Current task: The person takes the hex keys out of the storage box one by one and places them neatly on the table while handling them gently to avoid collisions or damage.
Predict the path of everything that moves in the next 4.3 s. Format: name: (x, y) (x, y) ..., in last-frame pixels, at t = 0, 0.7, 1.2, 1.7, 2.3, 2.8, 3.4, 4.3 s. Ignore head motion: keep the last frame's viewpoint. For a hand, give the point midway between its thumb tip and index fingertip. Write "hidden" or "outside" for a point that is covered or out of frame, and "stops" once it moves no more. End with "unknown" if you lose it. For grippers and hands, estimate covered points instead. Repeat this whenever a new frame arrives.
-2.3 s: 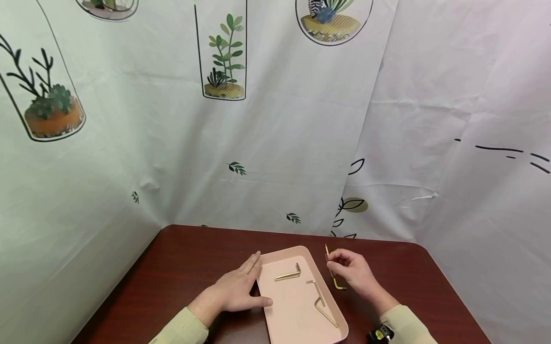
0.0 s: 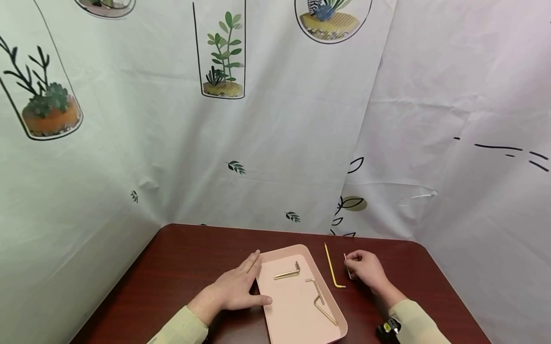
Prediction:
small silver hex key: (348, 269) (348, 274) (348, 275) (349, 277) stops
right hand: (344, 265) (345, 271) (346, 274) stops

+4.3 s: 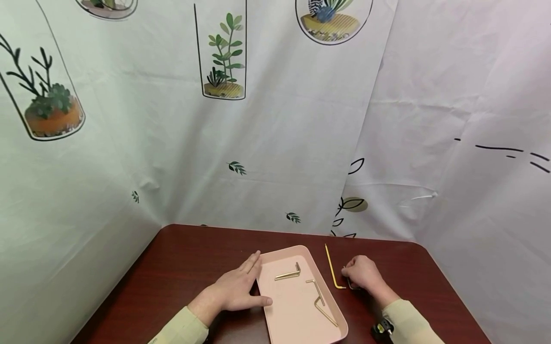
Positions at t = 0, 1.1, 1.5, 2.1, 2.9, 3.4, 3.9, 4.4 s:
right hand: (344, 278) (339, 264) (331, 260) (321, 261) (314, 271) (311, 275) (309, 280) (308, 286)

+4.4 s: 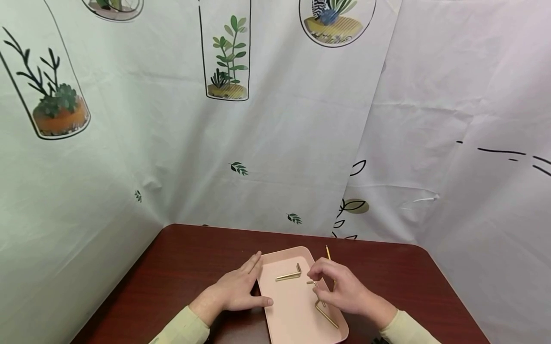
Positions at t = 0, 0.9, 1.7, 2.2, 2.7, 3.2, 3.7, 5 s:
brass-toned metal hex key: (325, 314) (325, 314) (325, 314) (326, 316) (326, 316) (322, 321) (314, 320) (306, 313)
right hand: (309, 287) (312, 303) (314, 314) (315, 318) (313, 319) (311, 321) (309, 323) (306, 317)

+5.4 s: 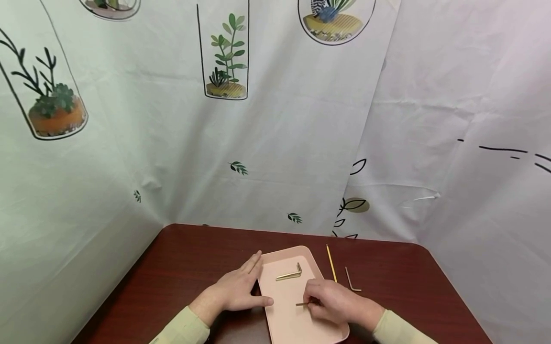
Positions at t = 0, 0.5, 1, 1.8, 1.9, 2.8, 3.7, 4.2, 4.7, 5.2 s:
brass-toned metal hex key: (306, 304) (306, 295) (308, 284) (312, 274) (313, 273) (327, 268) (340, 267) (348, 266) (353, 267) (354, 267)
right hand: (306, 309) (305, 301) (306, 290) (310, 280) (311, 279) (325, 275) (340, 274) (346, 273) (353, 274) (354, 274)

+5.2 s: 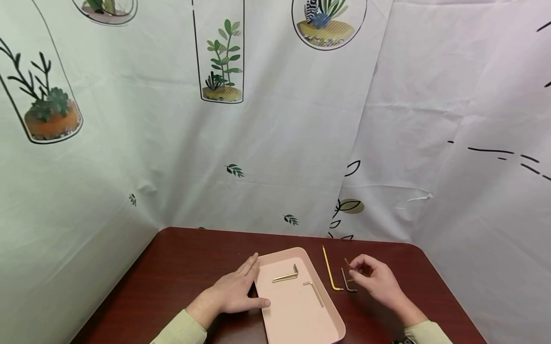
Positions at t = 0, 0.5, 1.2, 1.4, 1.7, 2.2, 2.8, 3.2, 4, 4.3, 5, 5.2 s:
brass-toned metal hex key: (350, 267) (352, 267) (357, 267) (358, 267) (359, 267) (359, 270) (359, 272) (359, 274) stops
right hand: (350, 274) (351, 274) (355, 274) (356, 274) (357, 274) (357, 276) (357, 278) (357, 280) (356, 282) stops

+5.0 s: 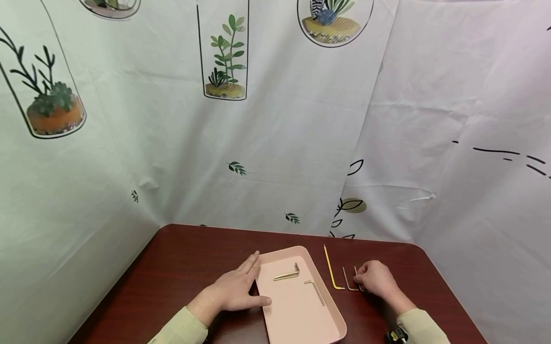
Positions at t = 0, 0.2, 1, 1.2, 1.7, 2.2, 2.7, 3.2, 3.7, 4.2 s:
right hand: (358, 286) (358, 286) (357, 286) (357, 286) (356, 286) (356, 286) (354, 279) (348, 267) (341, 263) (333, 262)

